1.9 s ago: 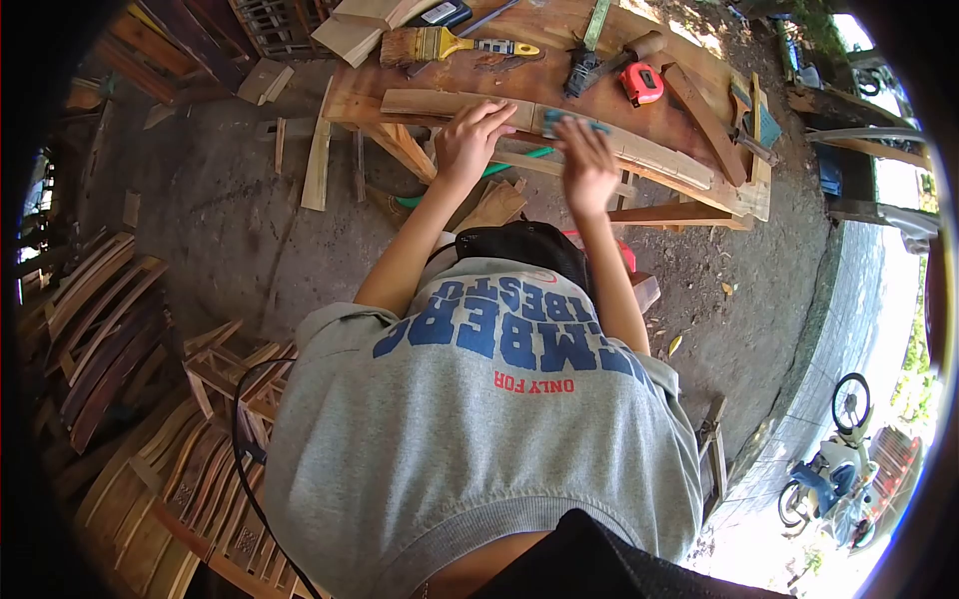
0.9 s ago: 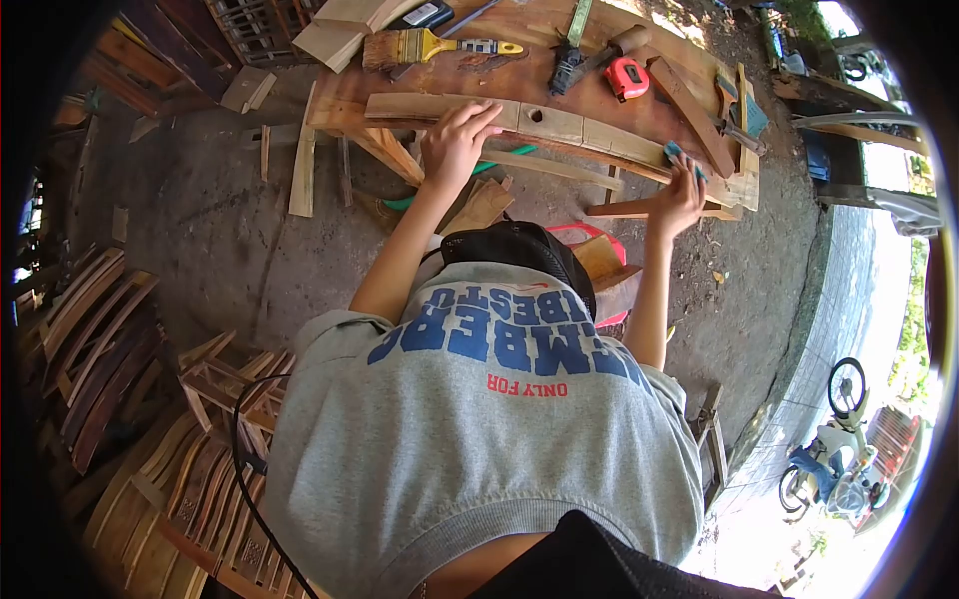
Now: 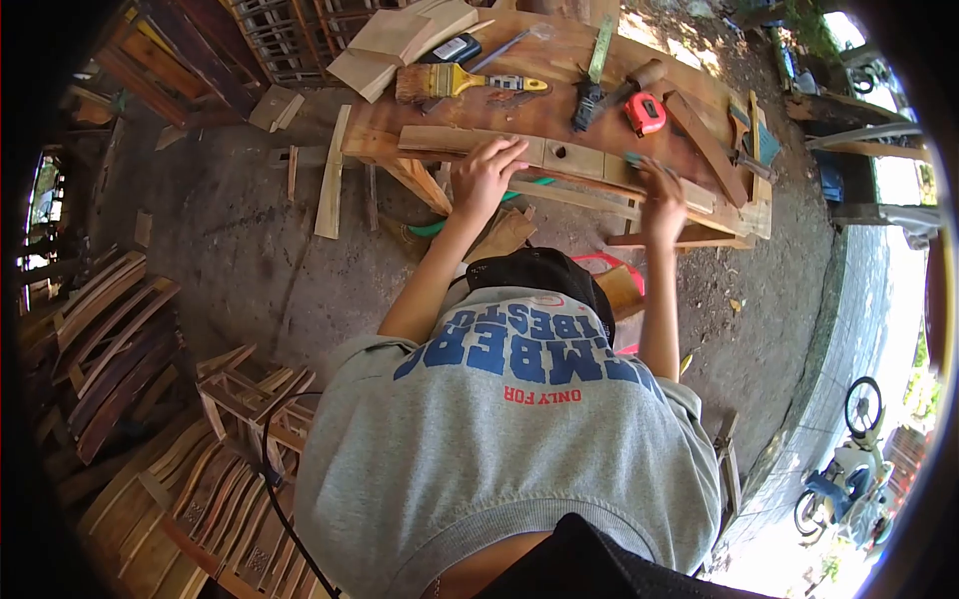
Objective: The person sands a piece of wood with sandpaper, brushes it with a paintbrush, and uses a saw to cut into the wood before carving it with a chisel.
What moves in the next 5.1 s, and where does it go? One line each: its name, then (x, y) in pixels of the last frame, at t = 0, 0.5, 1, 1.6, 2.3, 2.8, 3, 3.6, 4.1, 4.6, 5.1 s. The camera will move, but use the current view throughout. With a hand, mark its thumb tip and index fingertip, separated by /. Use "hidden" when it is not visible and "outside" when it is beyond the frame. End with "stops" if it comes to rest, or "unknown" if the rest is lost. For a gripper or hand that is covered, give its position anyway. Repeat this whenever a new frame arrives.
sandpaper sheet: (638, 162) (600, 75) (603, 92) stops
yellow paintbrush: (453, 79) (453, 79) (453, 79) (440, 84) (503, 126) (549, 111) (597, 124) (447, 69) (495, 70) stops
black-handled hand saw: (595, 73) (595, 73) (595, 73) (595, 73) (595, 73) (595, 73) (595, 73) (595, 73) (603, 62) (558, 86) (502, 138)
curved wood piece with a hole: (566, 156) (562, 155) (565, 153) (570, 154) (574, 158) (573, 156) (598, 164) (574, 153) (582, 155) (580, 157) (569, 158)
left hand: (525, 164)/(523, 143) (523, 165)/(522, 145) (465, 102)/(455, 87) (441, 102)/(439, 71) (523, 127)/(511, 129) (545, 134)/(528, 116) (599, 141)/(584, 128) (461, 76)/(446, 57) (593, 96)/(564, 78) (542, 105)/(532, 85) (495, 195)/(493, 209)
right hand: (646, 175)/(642, 167) (615, 62)/(613, 65) (685, 137)/(683, 123) (663, 152)/(657, 149) (663, 153)/(657, 148) (664, 154)/(658, 149) (663, 153)/(657, 149) (664, 154)/(659, 150) (664, 153)/(660, 151) (664, 154)/(659, 151) (630, 162)/(637, 167)

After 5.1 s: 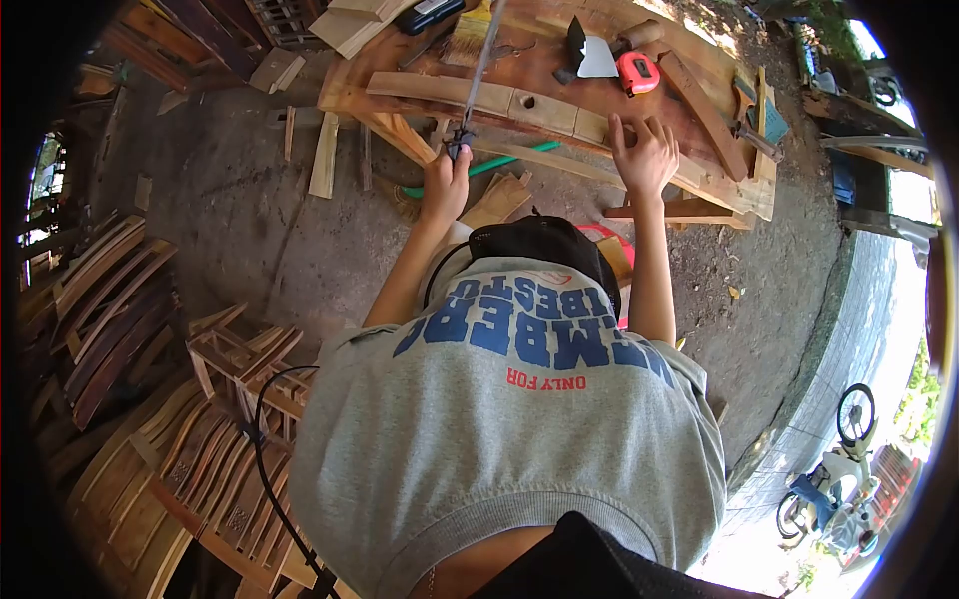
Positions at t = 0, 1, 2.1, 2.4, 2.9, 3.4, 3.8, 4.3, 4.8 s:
black-handled hand saw: (474, 90) (471, 116) (465, 110) (462, 124) (462, 125) (460, 108) (458, 121) (464, 98) (462, 98)
curved wood piece with a hole: (542, 109) (537, 109) (525, 117) (525, 118) (522, 117) (521, 119) (517, 117) (517, 116) (518, 109)
left hand: (466, 148)/(466, 163) (463, 172)/(459, 192) (463, 144)/(458, 164) (455, 178)/(452, 193) (467, 170)/(465, 184) (467, 151)/(460, 166) (463, 166)/(458, 174) (468, 143)/(467, 154) (462, 138)/(460, 154)
right hand: (614, 119)/(623, 126) (518, 125)/(543, 100) (511, 135)/(529, 109) (510, 135)/(529, 109) (507, 134)/(528, 108) (505, 134)/(526, 109) (504, 136)/(521, 112) (502, 131)/(523, 105) (503, 125)/(523, 98)

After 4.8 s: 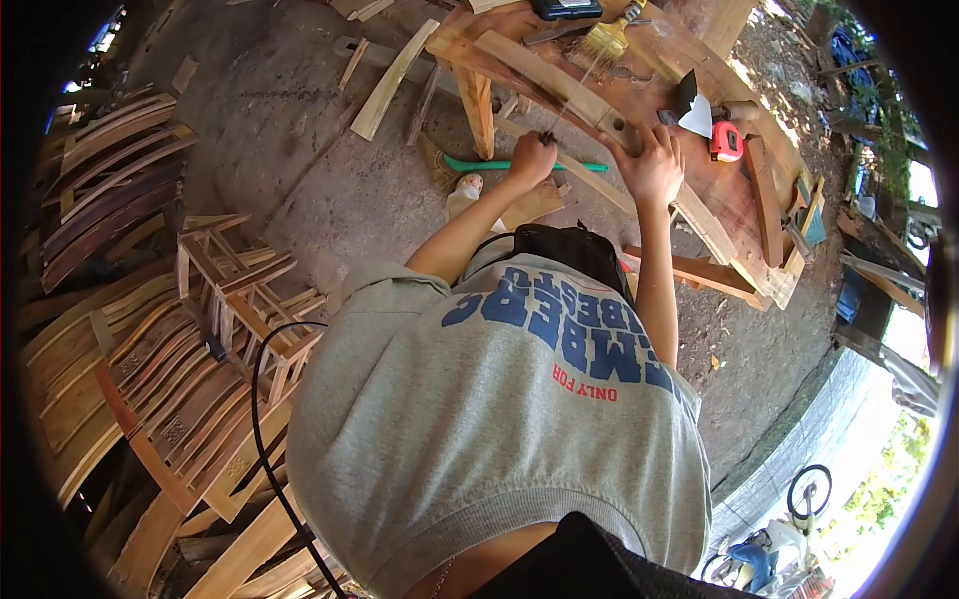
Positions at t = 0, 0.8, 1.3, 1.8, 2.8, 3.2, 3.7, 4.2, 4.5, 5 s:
black-handled hand saw: (571, 97) (554, 113) (560, 103) (562, 101) (559, 100) (559, 99) (525, 132) (530, 127) (565, 86) (551, 102)
left hand: (550, 132)/(540, 146) (536, 159)/(526, 169) (540, 147)/(530, 157) (541, 142)/(533, 151) (538, 138)/(532, 149) (537, 134)/(524, 152) (501, 173)/(495, 187) (508, 163)/(502, 174) (547, 118)/(532, 135) (527, 140)/(517, 154)

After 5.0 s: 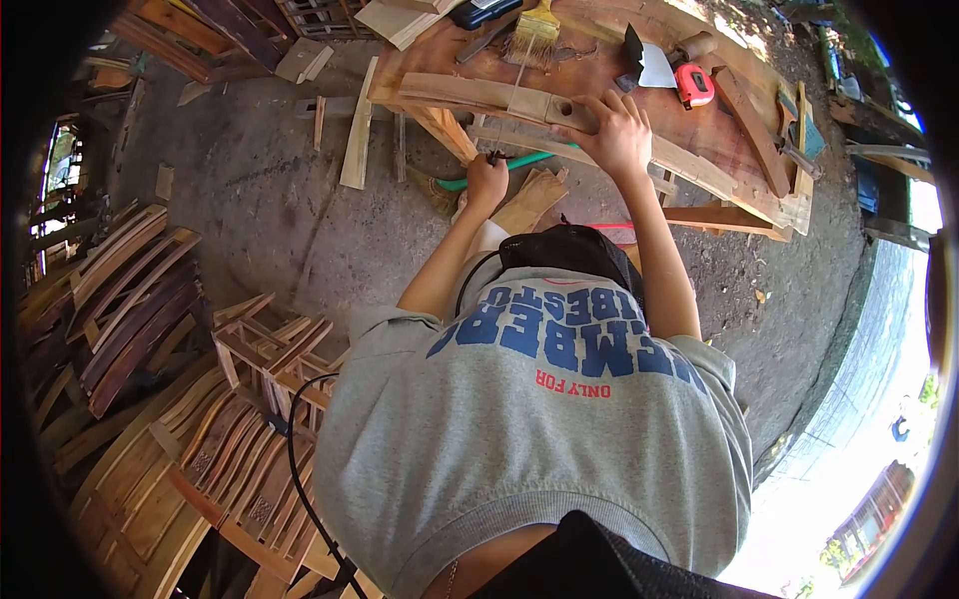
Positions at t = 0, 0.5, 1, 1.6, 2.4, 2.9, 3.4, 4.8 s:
black-handled hand saw: (509, 106) (511, 96) (515, 92) (498, 123) (494, 130) (495, 126) (495, 121) (504, 97)
left hand: (500, 153)/(496, 169) (504, 145)/(500, 157) (501, 142)/(498, 153) (488, 170)/(486, 182) (490, 185)/(489, 196) (485, 174)/(486, 189) (489, 169)/(486, 182) (496, 146)/(498, 165)

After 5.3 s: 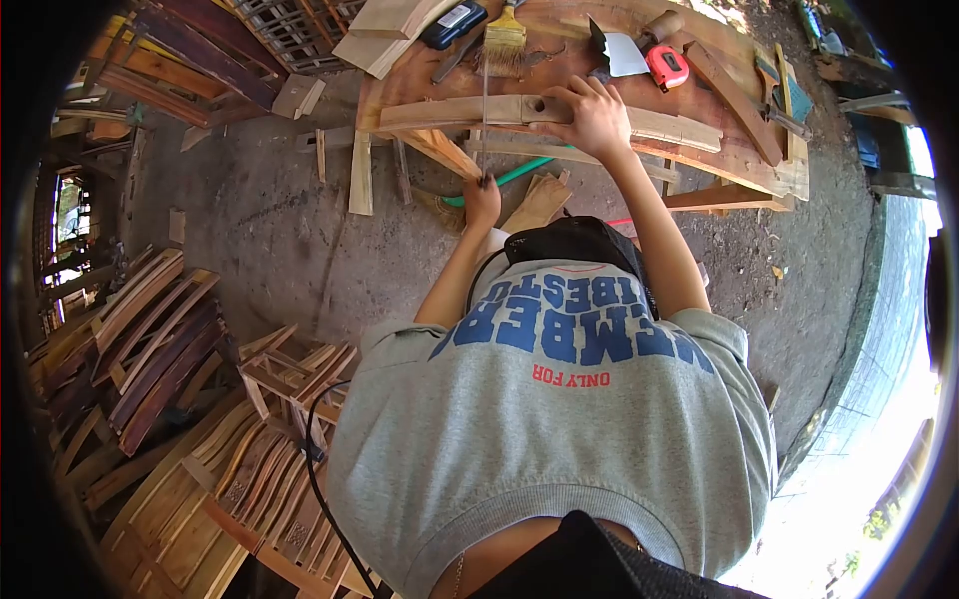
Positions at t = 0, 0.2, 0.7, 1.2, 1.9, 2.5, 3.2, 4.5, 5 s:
black-handled hand saw: (485, 120) (482, 134) (479, 144) (479, 126) (479, 104) (478, 101) (475, 133) (471, 174) (477, 133)
left hand: (488, 174)/(489, 188) (488, 188)/(487, 200) (482, 190)/(486, 199) (488, 182)/(487, 194) (482, 150)/(481, 176) (482, 162)/(481, 172) (482, 185)/(483, 199) (475, 216)/(476, 232) (483, 182)/(485, 195)
right hand: (538, 127)/(550, 98) (537, 127)/(550, 97) (535, 124)/(548, 93) (532, 126)/(545, 96) (532, 126)/(542, 96) (527, 126)/(541, 93) (528, 120)/(539, 95) (524, 126)/(535, 97) (624, 239)/(626, 243)

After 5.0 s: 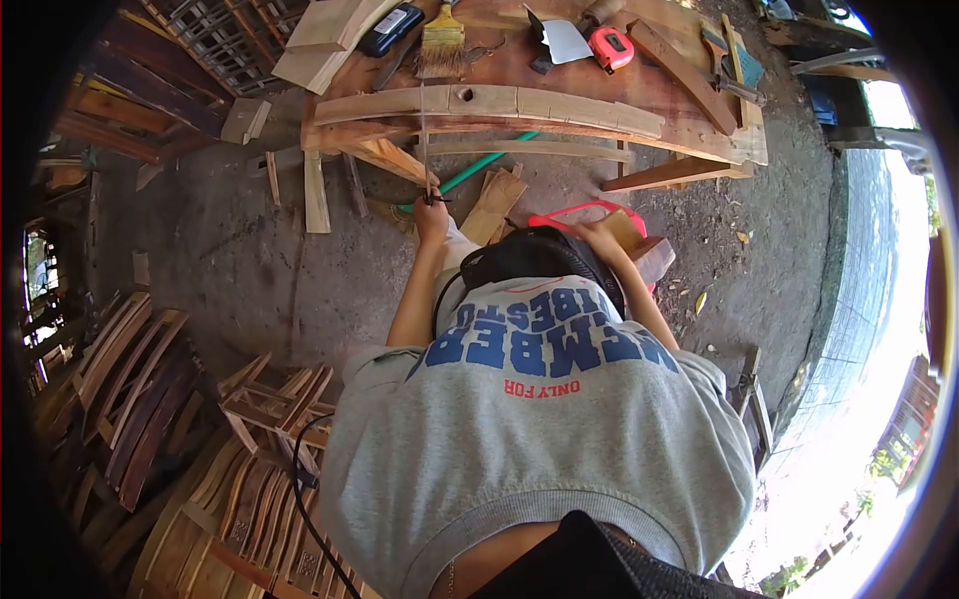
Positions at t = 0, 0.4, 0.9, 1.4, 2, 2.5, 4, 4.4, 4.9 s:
black-handled hand saw: (424, 138) (421, 119) (411, 130) (419, 134) (421, 154) (413, 115) (413, 144) (415, 142) (431, 138)
left hand: (436, 186)/(439, 199) (428, 172)/(431, 191) (420, 185)/(422, 198) (425, 189)/(427, 206) (431, 200)/(433, 213) (422, 174)/(424, 183) (434, 198)/(411, 215) (428, 207)/(405, 220) (426, 216)/(400, 224)
right hand: (584, 225)/(586, 229) (586, 188)/(587, 194) (452, 125)/(463, 90) (454, 127)/(464, 93) (455, 129)/(465, 96) (449, 135)/(456, 102) (450, 118)/(461, 88) stops

